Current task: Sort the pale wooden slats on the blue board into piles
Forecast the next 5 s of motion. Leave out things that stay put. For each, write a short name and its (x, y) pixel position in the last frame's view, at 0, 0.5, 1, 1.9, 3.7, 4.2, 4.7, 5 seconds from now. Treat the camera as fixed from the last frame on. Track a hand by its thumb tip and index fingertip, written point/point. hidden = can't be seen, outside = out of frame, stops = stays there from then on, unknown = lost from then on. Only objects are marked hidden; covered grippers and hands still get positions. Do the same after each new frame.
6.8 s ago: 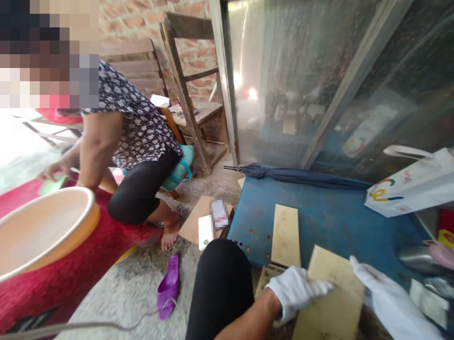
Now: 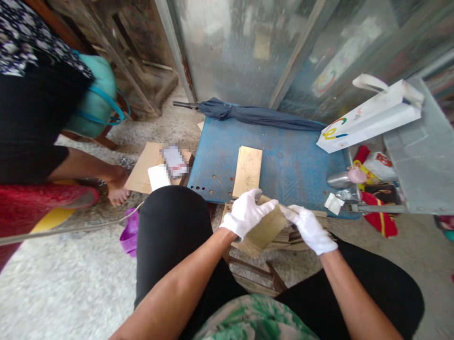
pale wooden slat: (264, 230) (271, 224) (268, 219) (255, 176) (248, 173) stops
left hand: (275, 202)/(262, 193) (270, 201)/(268, 208) (267, 202)/(262, 210) (276, 205)/(280, 202) unknown
right hand: (282, 209)/(281, 216) (297, 192)/(293, 192) (248, 225)/(280, 204) (242, 175)/(267, 168) (235, 161)/(262, 151) (236, 161)/(261, 151) (248, 158)/(265, 158) (277, 185)/(283, 186)

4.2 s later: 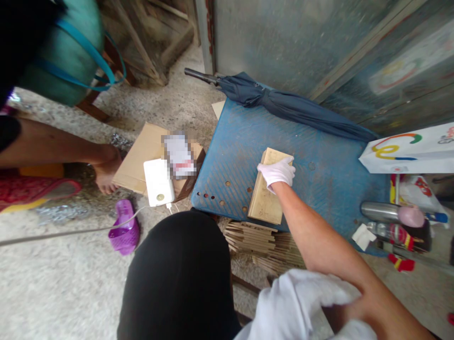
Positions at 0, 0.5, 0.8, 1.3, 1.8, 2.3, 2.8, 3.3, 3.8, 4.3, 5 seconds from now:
right hand: (258, 167)/(292, 159) (275, 167)/(294, 168) (307, 211)/(310, 208) (305, 308)/(298, 281) (298, 294)/(290, 283) (292, 287)/(290, 282) (297, 295)/(289, 280) (289, 294)/(286, 295) (291, 296)/(284, 293) (289, 294)/(280, 287) (286, 291)/(277, 276)

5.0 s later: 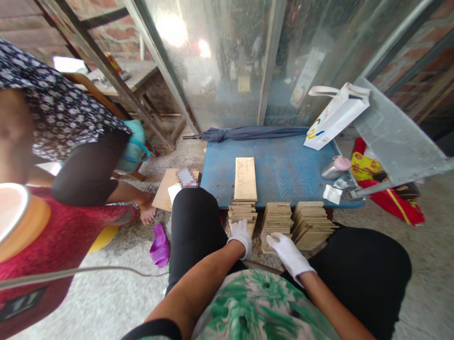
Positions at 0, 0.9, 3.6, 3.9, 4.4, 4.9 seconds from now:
left hand: (249, 255)/(248, 227) (251, 244)/(249, 239) (227, 156)/(226, 159) (225, 153)/(225, 157) (227, 155)/(226, 158) (229, 155)/(228, 159)
right hand: (266, 236)/(266, 236) (266, 237)/(266, 238) (239, 175)/(261, 166) (236, 178)/(261, 168) (236, 177)/(260, 169) (235, 176)/(251, 168)

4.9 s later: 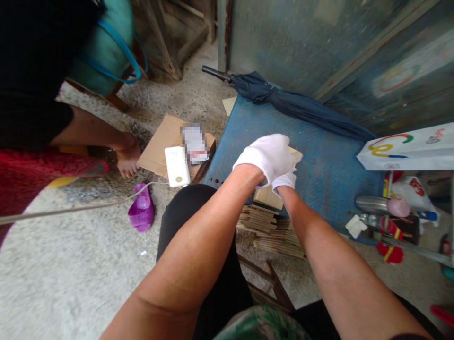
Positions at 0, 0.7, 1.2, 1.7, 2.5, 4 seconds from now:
left hand: (298, 155)/(285, 155) (295, 161)/(282, 154) (295, 169)/(282, 160) (296, 172)/(282, 162) (296, 179)/(281, 171) (320, 164)/(304, 175)
right hand: (263, 167)/(286, 163) (284, 202)/(280, 204) (267, 233)/(272, 225) (262, 240)/(270, 227) (252, 245)/(252, 243) (270, 198)/(306, 185)

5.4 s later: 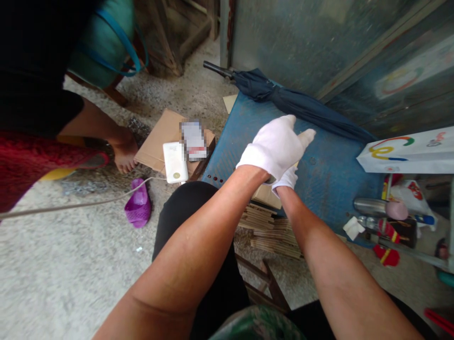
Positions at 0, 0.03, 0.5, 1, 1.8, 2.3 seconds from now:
pale wooden slat: (270, 192) (270, 192) (275, 186) (281, 180) stops
left hand: (308, 131)/(293, 122) (308, 131)/(293, 123) (308, 135)/(295, 131) (309, 140)/(297, 134) (312, 150)/(297, 145) (304, 158)/(293, 152)

